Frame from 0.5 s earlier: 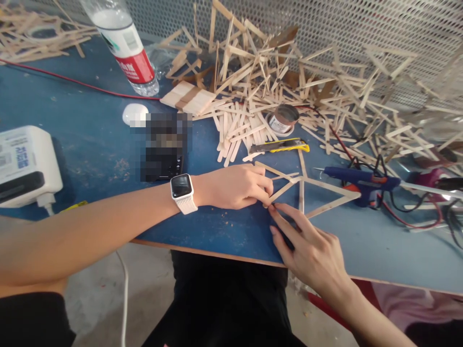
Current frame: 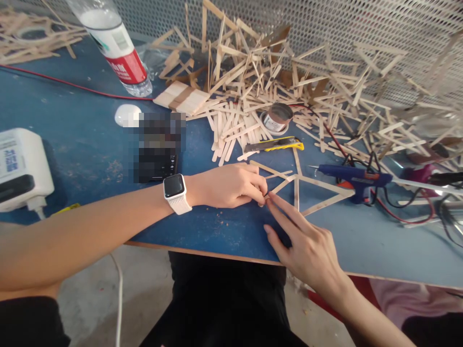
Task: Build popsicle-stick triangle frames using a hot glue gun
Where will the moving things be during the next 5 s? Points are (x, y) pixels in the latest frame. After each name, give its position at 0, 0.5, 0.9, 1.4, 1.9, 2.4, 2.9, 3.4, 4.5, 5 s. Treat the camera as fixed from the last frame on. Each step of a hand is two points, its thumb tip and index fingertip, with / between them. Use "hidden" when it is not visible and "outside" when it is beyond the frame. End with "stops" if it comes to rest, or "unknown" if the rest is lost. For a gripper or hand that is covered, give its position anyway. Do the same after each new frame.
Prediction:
left hand: (259, 194)/(264, 208) (254, 193)/(264, 208) (255, 192)/(264, 208) (258, 195)/(264, 208) (257, 193)/(265, 208) (258, 193)/(264, 213) (257, 193)/(265, 210) (253, 191)/(265, 204) (252, 192)/(264, 205) (257, 188)/(268, 196)

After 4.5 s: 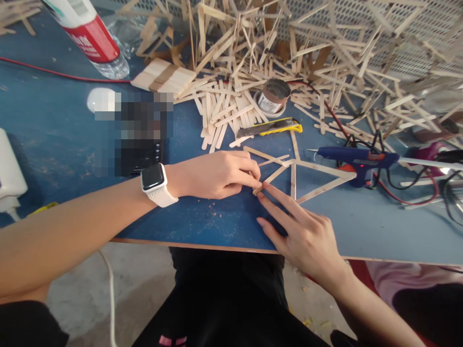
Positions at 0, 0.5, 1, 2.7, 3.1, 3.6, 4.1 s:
blue hot glue gun: (360, 159) (360, 159) (360, 159) (360, 159) (360, 158) (392, 172) (360, 136)
left hand: (244, 182)/(259, 194) (250, 177)/(262, 184) (256, 182)/(257, 187) (246, 184)/(254, 194) stops
right hand: (263, 214)/(258, 197) (263, 215)/(258, 196) (264, 215)/(259, 197) (292, 205)/(296, 173) (336, 169)/(358, 163) (371, 193)/(358, 177) (375, 129)/(342, 136)

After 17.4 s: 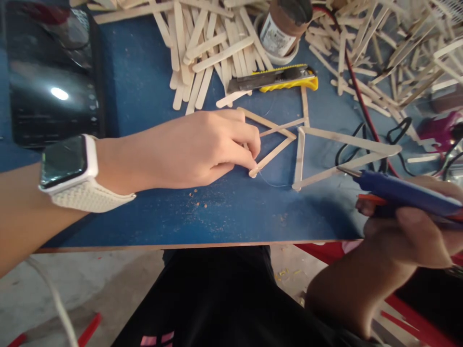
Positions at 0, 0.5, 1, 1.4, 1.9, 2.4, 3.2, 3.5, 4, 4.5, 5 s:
left hand: (244, 156)/(255, 178) (247, 156)/(255, 177) (245, 156)/(255, 178) (246, 157)/(257, 177) (245, 156)/(257, 179) (248, 158)/(256, 176) (243, 161)/(249, 173) (243, 163)/(247, 172) (244, 167)/(246, 172) (238, 160)/(247, 175) (242, 161)/(249, 177)

